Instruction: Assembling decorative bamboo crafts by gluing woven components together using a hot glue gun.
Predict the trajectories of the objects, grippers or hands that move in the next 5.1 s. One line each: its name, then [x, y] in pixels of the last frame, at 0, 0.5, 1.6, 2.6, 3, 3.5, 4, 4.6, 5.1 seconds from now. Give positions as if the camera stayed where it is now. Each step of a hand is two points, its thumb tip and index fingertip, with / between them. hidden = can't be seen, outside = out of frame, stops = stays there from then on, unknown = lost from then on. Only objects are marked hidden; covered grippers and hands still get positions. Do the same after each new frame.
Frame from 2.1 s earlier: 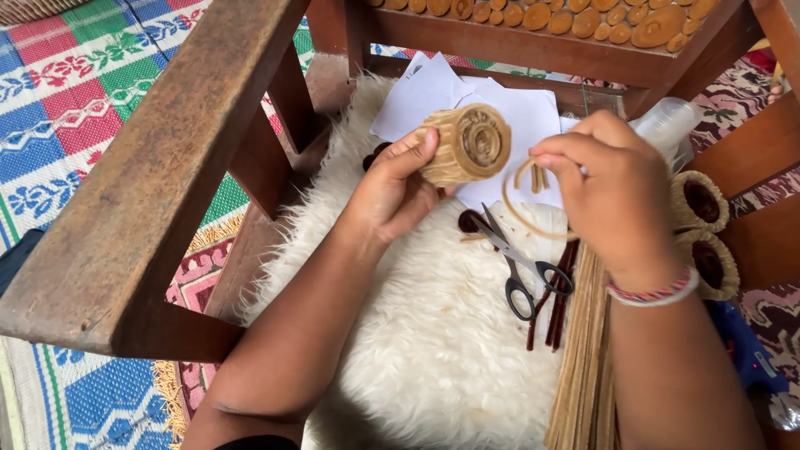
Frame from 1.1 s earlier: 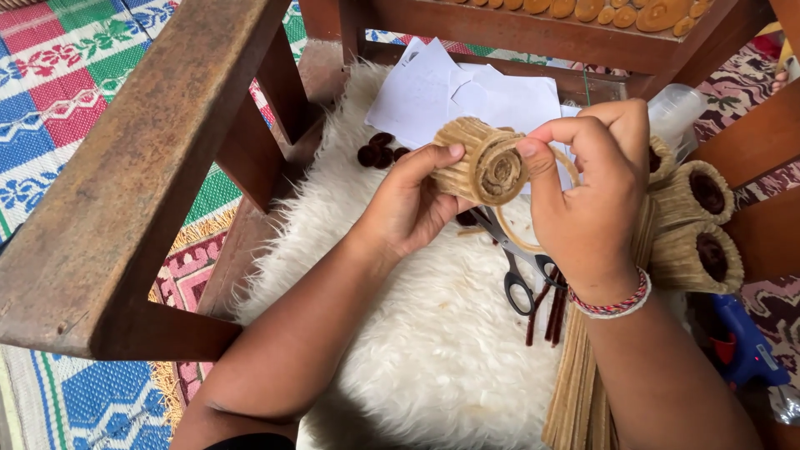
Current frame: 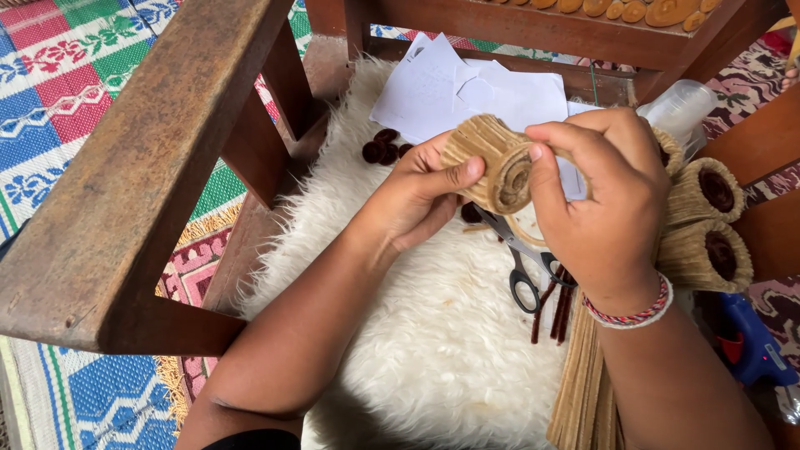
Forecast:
tan ribbed craft cup with coiled base: [490, 164] [502, 173] [491, 153] [489, 141] [475, 129] [474, 130] [469, 139] stops
curled tan fuzzy strip: [515, 229] [576, 166] [519, 222] [514, 209] [498, 197] [483, 199] [487, 191] [474, 185] [482, 186]
left hand: [479, 166]/[503, 143] [490, 189]/[508, 152] [492, 184]/[487, 130] [499, 185]/[473, 120] [468, 153]/[463, 111] [468, 155]/[480, 115] [470, 168]/[483, 125] [473, 172]/[480, 136] [484, 187]/[484, 131]
right hand: [545, 135]/[536, 129] [528, 138]/[550, 138] [545, 143]/[545, 145] [549, 152]/[552, 148] [537, 165]/[519, 149] [505, 162]/[501, 173] [513, 167]/[516, 175] [522, 166]/[532, 169] [534, 168]/[529, 166]

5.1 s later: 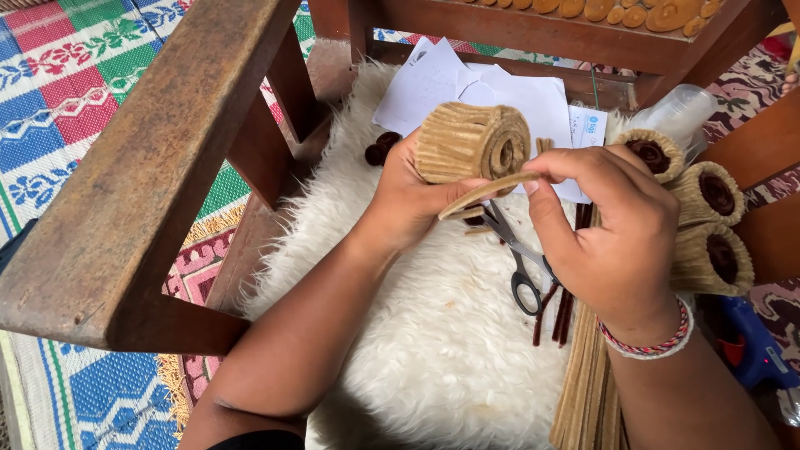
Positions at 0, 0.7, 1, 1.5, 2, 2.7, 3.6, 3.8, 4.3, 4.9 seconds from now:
tan ribbed craft cup with coiled base: [472, 145] [484, 153] [490, 156] [464, 145] [472, 143] [507, 235] [486, 167] [487, 167] [478, 153] [475, 149]
curled tan fuzzy strip: [485, 189] [474, 192] [482, 196] [444, 174] [426, 131] [472, 189] [527, 246] [527, 249] [524, 248] [512, 190]
left hand: [486, 189]/[486, 134] [510, 196]/[507, 154] [523, 208]/[508, 155] [502, 186]/[456, 133] [483, 157]/[465, 140] [500, 244]/[525, 210] [496, 179]/[500, 147] [496, 183]/[498, 149] [486, 171]/[481, 129] [494, 179]/[470, 125]
right hand: [537, 170]/[532, 169] [535, 182]/[541, 178] [536, 178]/[540, 175] [537, 198]/[550, 180] [527, 233]/[532, 205] [539, 200]/[500, 197] [536, 168]/[532, 161] [534, 166]/[525, 164] [546, 182]/[518, 146] [536, 182]/[520, 167]

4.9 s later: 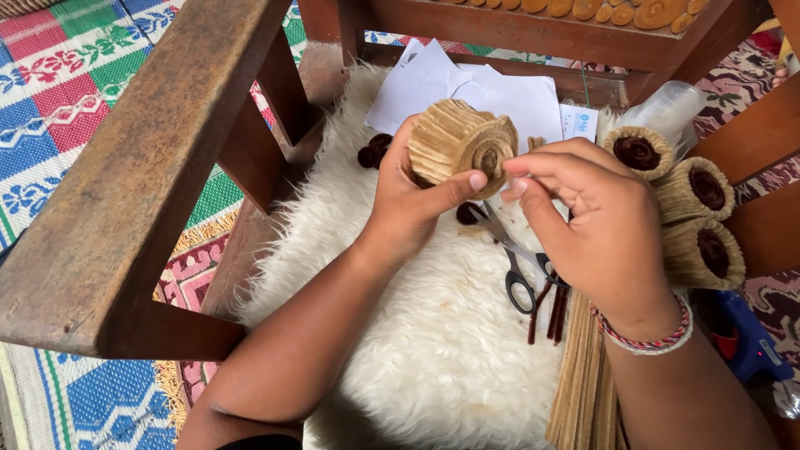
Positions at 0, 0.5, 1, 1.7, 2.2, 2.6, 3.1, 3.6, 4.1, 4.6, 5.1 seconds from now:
tan ribbed craft cup with coiled base: [462, 148] [457, 143] [462, 144] [474, 161] [486, 178] [485, 171] [484, 167] [480, 165] [484, 168] [482, 167] [477, 163]
curled tan fuzzy strip: [500, 188] [464, 211] [496, 152] [487, 150] [506, 171] [504, 161] [501, 160] hidden hidden hidden hidden
left hand: [481, 177]/[458, 124] [468, 160]/[455, 118] [481, 174]/[456, 122] [484, 183]/[474, 136] [495, 192]/[492, 154] [500, 199]/[497, 149] [501, 198]/[489, 139] [490, 188]/[483, 140] [487, 193]/[490, 143] [470, 171]/[489, 142] [459, 164]/[480, 133]
right hand: [523, 179]/[506, 165] [491, 182]/[491, 181] [502, 176]/[508, 174] [508, 186]/[515, 181] [535, 156]/[530, 153] [530, 162]/[529, 166] [525, 163]/[536, 172] [545, 163]/[526, 157] [520, 175]/[508, 157] [514, 185]/[504, 152] [486, 193]/[502, 138]

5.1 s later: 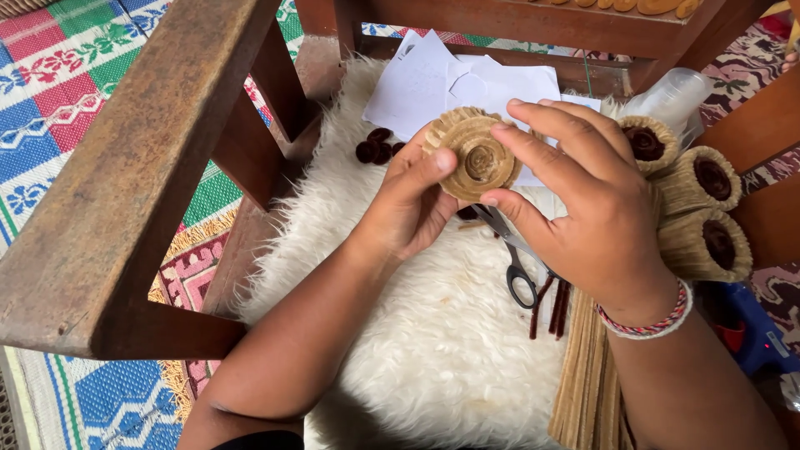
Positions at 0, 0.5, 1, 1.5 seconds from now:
left hand: [454, 155]/[475, 123] [461, 161]/[468, 124] [464, 163]/[469, 126] [467, 167]/[472, 134]
right hand: [481, 184]/[496, 127] [499, 164]/[513, 153] [503, 161]/[510, 156] [493, 167]/[508, 163]

